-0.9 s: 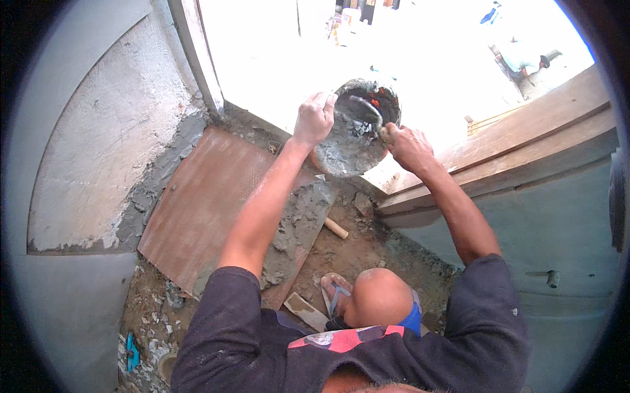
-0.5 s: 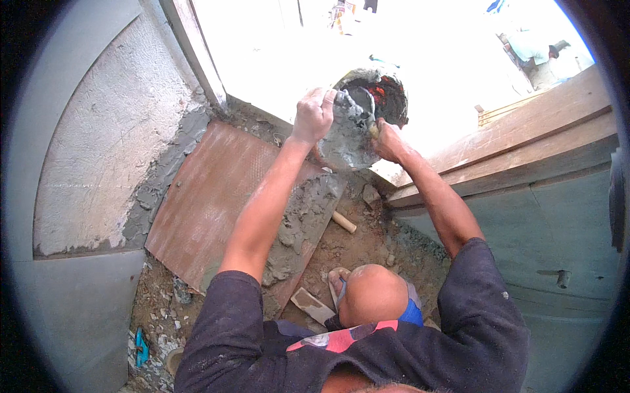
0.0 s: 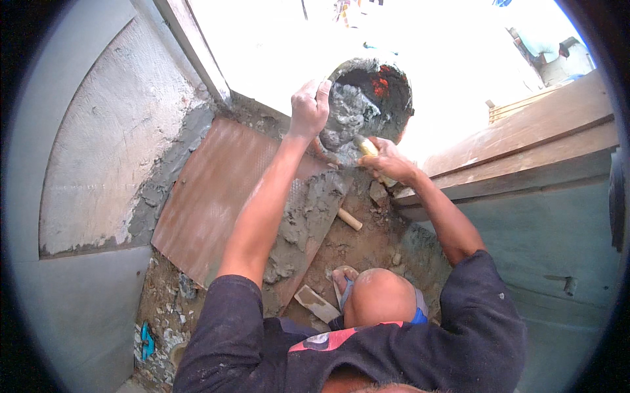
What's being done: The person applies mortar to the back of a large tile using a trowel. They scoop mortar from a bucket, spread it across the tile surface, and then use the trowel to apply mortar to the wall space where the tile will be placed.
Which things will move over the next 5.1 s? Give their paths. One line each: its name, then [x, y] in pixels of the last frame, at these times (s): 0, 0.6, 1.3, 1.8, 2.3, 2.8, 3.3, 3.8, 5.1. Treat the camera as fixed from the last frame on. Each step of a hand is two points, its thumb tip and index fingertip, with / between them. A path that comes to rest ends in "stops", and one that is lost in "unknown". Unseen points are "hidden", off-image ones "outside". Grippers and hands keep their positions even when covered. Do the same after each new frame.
orange mortar bucket: [364, 110] [346, 111] [348, 106] [353, 113] [359, 115] [355, 110] [341, 101] [346, 103] [361, 116]
wooden-handled trowel: [356, 136] [347, 182] [291, 202] [395, 127] [358, 129] [349, 135] [340, 199] [295, 231] [393, 133]
left hand: [326, 82]/[325, 81] [308, 76]/[305, 72] [311, 80]/[311, 79] [316, 89]/[315, 86] [315, 96]/[316, 91] [311, 90]/[310, 84] [296, 82]/[293, 78] [304, 83]/[298, 75] [324, 101]/[323, 94]
right hand: [361, 162]/[362, 153] [360, 214]/[359, 195] [315, 227]/[310, 205] [401, 169]/[411, 149] [359, 155]/[361, 142] [357, 163]/[351, 152] [358, 232]/[351, 206] [330, 246]/[322, 231] [397, 156]/[400, 148]

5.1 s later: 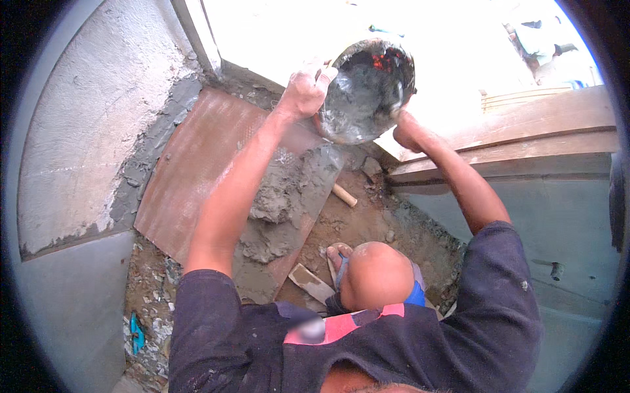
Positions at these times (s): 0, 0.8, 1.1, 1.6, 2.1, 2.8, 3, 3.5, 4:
orange mortar bucket: [366, 90] [356, 79] [367, 86] [361, 80] [352, 79] [343, 65] [339, 64] [306, 57] [306, 57]
wooden-handled trowel: [393, 110] [358, 97] [372, 93] [376, 106] [349, 114] [330, 92] [335, 88] [345, 94] [254, 186]
left hand: [333, 71]/[330, 65] [314, 63]/[307, 56] [333, 70]/[323, 61] [326, 71]/[319, 61] [308, 72]/[299, 63] [298, 59]/[297, 55] [289, 51]/[282, 48] [254, 50]/[258, 54] [124, 135]/[132, 134]
right hand: [396, 134]/[399, 126] [362, 121]/[368, 106] [381, 117]/[379, 104] [391, 131]/[393, 120] [353, 140]/[357, 138] [332, 121]/[334, 115] [338, 119]/[337, 112] [352, 132]/[350, 118] [284, 198]/[277, 177]

